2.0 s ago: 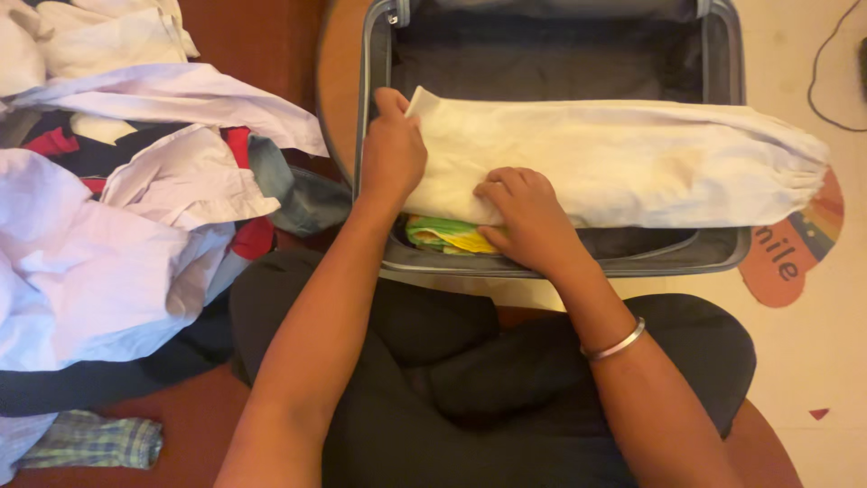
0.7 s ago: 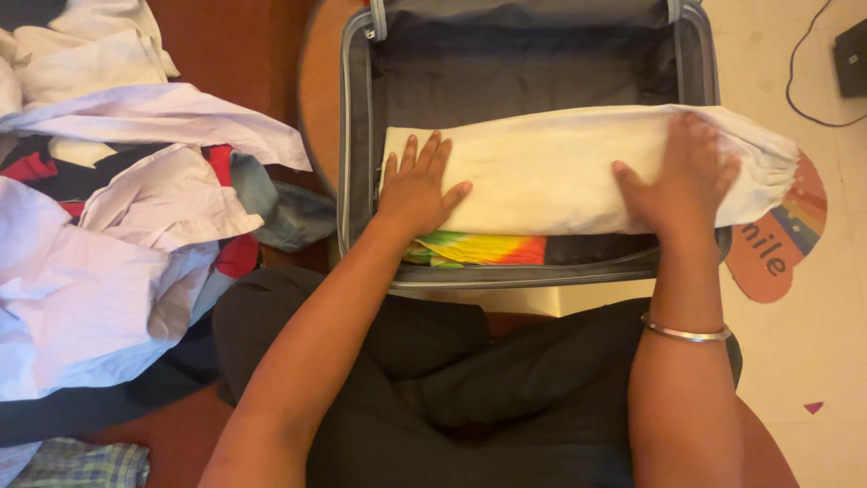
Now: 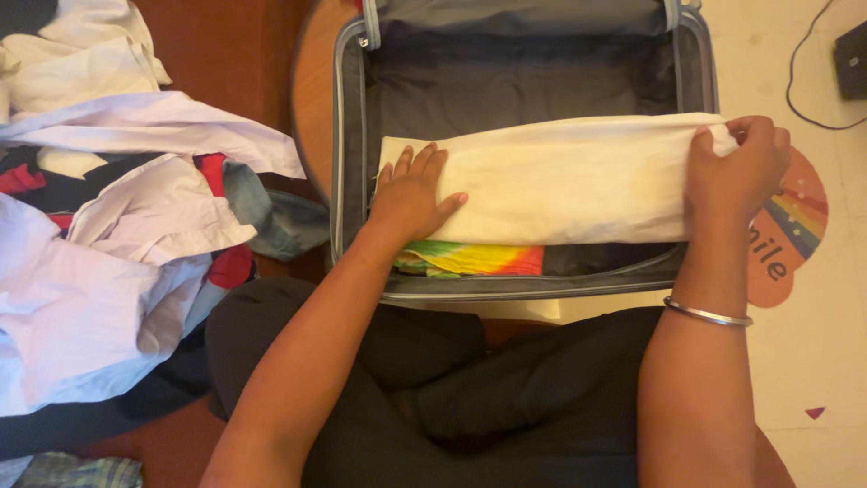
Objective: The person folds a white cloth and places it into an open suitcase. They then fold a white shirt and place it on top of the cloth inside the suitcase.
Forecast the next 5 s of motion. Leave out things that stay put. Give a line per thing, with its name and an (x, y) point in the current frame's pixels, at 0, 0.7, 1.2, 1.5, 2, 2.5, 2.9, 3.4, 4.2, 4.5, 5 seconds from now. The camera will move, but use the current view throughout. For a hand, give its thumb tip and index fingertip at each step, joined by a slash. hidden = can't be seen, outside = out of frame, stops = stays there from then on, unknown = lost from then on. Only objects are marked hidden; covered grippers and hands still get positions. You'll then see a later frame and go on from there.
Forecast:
cream-white trousers: (562, 180) (556, 182) (557, 179) (577, 172) (573, 181) (588, 180) (587, 180) (590, 183) (595, 184) stops
left hand: (463, 197)/(441, 149) (479, 213)/(463, 156) (476, 210)/(454, 153) (472, 209)/(449, 151) (468, 200)/(437, 145) (466, 204)/(439, 150) (465, 201)/(428, 144) (426, 198)/(374, 166) (412, 182)/(370, 135) (422, 160)/(397, 115) (474, 171)/(451, 125)
right hand: (699, 136)/(729, 134) (664, 148)/(720, 123) (534, 186)/(572, 123) (493, 203)/(528, 144) (519, 195)/(562, 133) (505, 210)/(528, 159) (508, 197)/(534, 145) (511, 197)/(538, 149) (508, 199)/(536, 153) (497, 208)/(518, 159) (472, 233)/(493, 154)

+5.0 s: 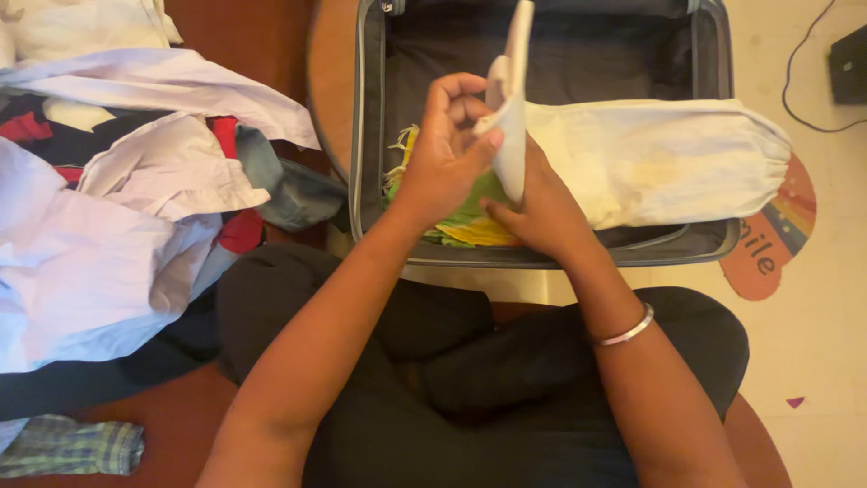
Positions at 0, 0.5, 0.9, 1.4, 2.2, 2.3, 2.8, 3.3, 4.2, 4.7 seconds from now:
cream-white trousers: (616, 160) (634, 154) (662, 131) (714, 154) (598, 144) (591, 145) (600, 144) (641, 167) (595, 140) (615, 132)
left hand: (498, 138)/(478, 91) (517, 177)/(518, 90) (526, 196)/(542, 115) (530, 216)/(535, 150) (479, 135)/(486, 132) (471, 126)/(478, 122) (444, 155)/(450, 85) (404, 82)/(408, 63) (418, 107)/(383, 68) (365, 57)/(373, 36)
right hand: (487, 205)/(514, 127) (513, 175)/(512, 164) (635, 122)/(629, 104) (769, 169)/(800, 141) (694, 150)/(723, 123) (735, 159)/(797, 148) (778, 152)/(758, 142) outside (781, 127)/(769, 119) outside/(840, 91)

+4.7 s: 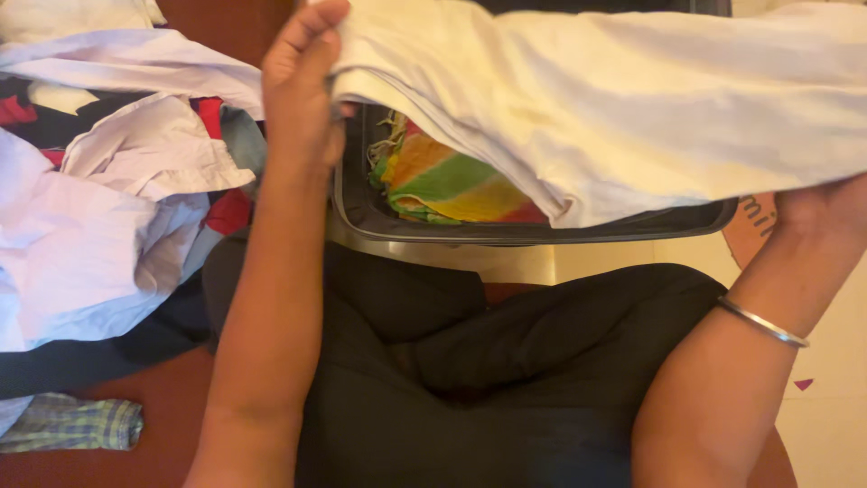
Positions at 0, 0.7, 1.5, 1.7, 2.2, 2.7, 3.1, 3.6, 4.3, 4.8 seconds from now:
cream-white trousers: (596, 106) (592, 149) (584, 141) (592, 121) (593, 137) (587, 135) (590, 141) (592, 131) (601, 129) (580, 118)
left hand: (333, 35)/(340, 13) (360, 104)/(382, 84) (447, 154)/(460, 137) (444, 140)/(450, 137) (429, 165)/(446, 143) (412, 138)/(432, 137) (416, 161)/(426, 154) (459, 172)/(462, 144) (437, 129)/(442, 107) (403, 101)/(398, 71)
right hand: outside/(838, 54) (825, 129)/(791, 111) (805, 104)/(810, 99) (546, 171)/(559, 152) (523, 209)/(537, 174) (542, 187)/(538, 168) (523, 210)/(534, 190) (519, 174)/(532, 158) (539, 146)/(551, 123) (581, 132)/(583, 103)

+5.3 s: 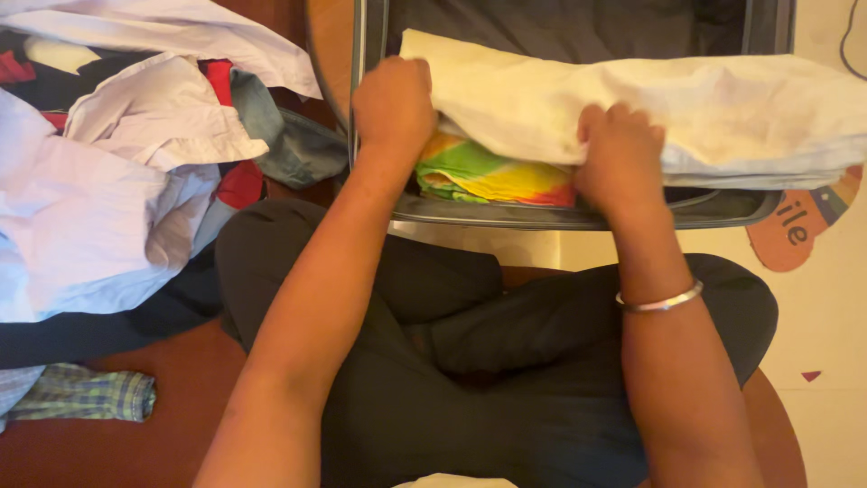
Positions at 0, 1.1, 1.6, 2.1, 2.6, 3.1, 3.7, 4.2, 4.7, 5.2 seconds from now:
cream-white trousers: (626, 103) (625, 109) (634, 116) (628, 121) (628, 120) (628, 119) (628, 82) (620, 81) (624, 103) (619, 127)
left hand: (419, 88)/(420, 76) (435, 101)/(422, 64) (439, 67)/(404, 23) (419, 89)/(400, 89) (432, 95)/(429, 78) (447, 86)/(440, 44) (438, 50)/outside (441, 52)/(446, 6) (431, 42)/(433, 22) (410, 54)/(419, 38)
right hand: (590, 168)/(586, 137) (576, 159)/(578, 138) (527, 151)/(558, 102) (503, 173)/(507, 145) (511, 158)/(513, 115) (502, 163)/(496, 137) (658, 82)/(598, 63) (783, 91)/(721, 58) (761, 139)/(793, 122) (816, 131)/(821, 118)

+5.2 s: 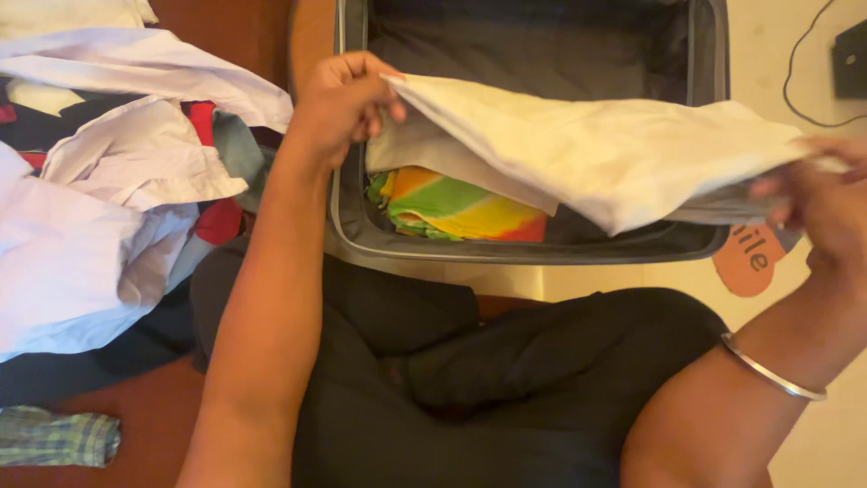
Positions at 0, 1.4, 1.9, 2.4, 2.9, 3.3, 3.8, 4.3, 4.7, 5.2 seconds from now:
cream-white trousers: (596, 149) (608, 97) (612, 96) (607, 89) (596, 100) (592, 104) (576, 100) (579, 101) (574, 110) (570, 118)
left hand: (389, 81)/(398, 66) (444, 115)/(444, 93) (426, 125)/(387, 97) (404, 70)/(385, 71) (384, 106)/(405, 76) (399, 90)/(412, 58) (360, 84)/(366, 49) (364, 83)/(368, 50) (360, 134)/(387, 111) (471, 193)/(475, 167)
right hand: (785, 151)/(790, 138) (594, 92)/(604, 81) (564, 138)/(561, 128) (598, 94)/(604, 82) (572, 114)/(613, 76) (488, 151)/(488, 120) (615, 164)/(607, 149) (674, 146)/(727, 174) (683, 160)/(765, 170) (622, 179)/(635, 202)

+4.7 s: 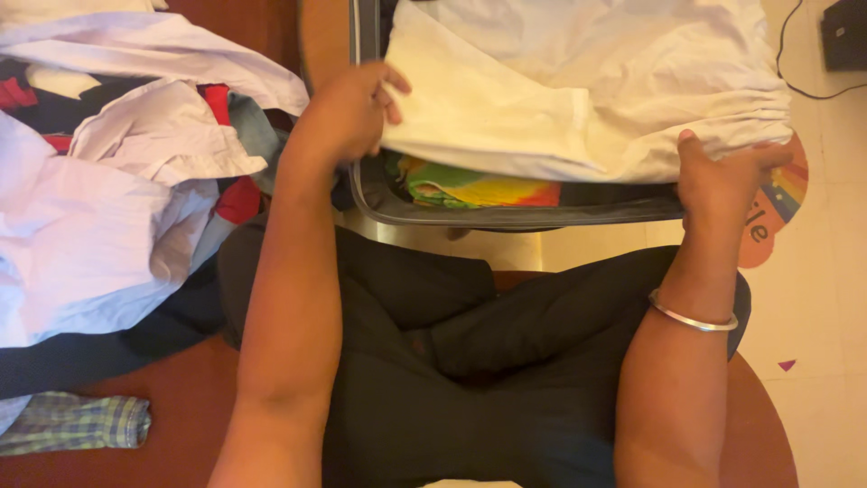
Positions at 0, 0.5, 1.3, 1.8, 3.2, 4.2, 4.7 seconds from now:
cream-white trousers: (585, 84) (578, 96) (579, 96) (585, 95) (587, 100) (599, 97) (598, 44)
left hand: (377, 112)/(403, 89) (486, 169)/(490, 142) (516, 175)/(511, 166) (520, 171)/(524, 163) (377, 149)/(399, 133) (387, 122)/(382, 119) (434, 51)/(390, 25)
right hand: (689, 133)/(769, 141) (630, 154)/(642, 177) (688, 131)/(709, 119) (557, 190)/(561, 159) (774, 114)/(778, 118) (816, 111)/(799, 112) (804, 47)/(841, 10)

